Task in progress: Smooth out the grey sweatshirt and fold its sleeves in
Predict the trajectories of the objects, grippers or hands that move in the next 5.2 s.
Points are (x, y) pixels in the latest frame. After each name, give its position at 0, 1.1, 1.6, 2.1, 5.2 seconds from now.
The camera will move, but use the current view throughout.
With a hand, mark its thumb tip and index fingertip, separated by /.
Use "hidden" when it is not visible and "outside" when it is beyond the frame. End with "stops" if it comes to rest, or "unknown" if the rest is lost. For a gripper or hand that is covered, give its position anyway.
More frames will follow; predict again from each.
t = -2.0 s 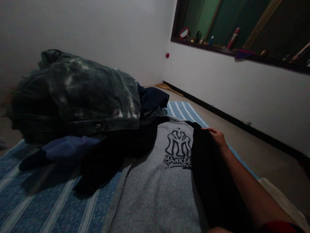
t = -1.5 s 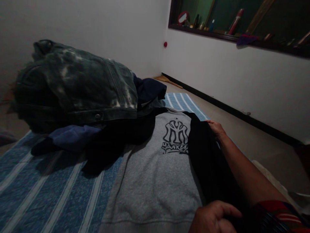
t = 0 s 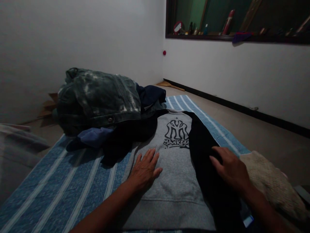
grey sweatshirt with black sleeves: (169, 162) (169, 161) (167, 161) (167, 159) (163, 157)
left hand: (158, 169)/(158, 155) (133, 171)/(129, 163) (130, 169)/(130, 167) (136, 160)/(133, 162) unknown
right hand: (210, 160)/(209, 152) (161, 211)/(153, 213) (162, 200)/(157, 205) (161, 216)/(149, 191) (172, 160)/(173, 150)

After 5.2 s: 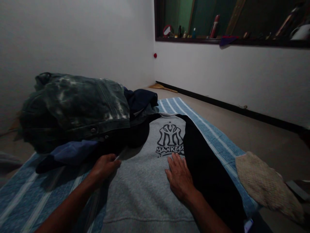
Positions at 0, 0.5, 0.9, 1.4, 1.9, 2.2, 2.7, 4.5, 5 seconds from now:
grey sweatshirt with black sleeves: (157, 167) (157, 169) (157, 171) (158, 171) (160, 170) (159, 166) (159, 166) (163, 167) (164, 166)
right hand: (167, 170)/(168, 159) (169, 171)/(168, 159) (170, 170)/(168, 159) (172, 169)/(171, 158) (170, 180)/(170, 168) (188, 180)/(187, 168) (211, 197)/(214, 174) unknown

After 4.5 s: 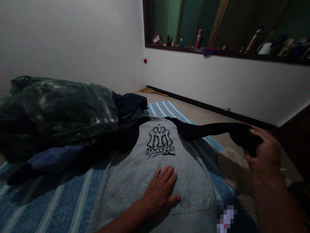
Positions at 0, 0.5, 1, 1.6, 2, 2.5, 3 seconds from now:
grey sweatshirt with black sleeves: (153, 168) (151, 165) (154, 163) (149, 164) (145, 167) (145, 167) (146, 164)
left hand: (178, 199)/(177, 175) (187, 150)/(174, 133) unknown

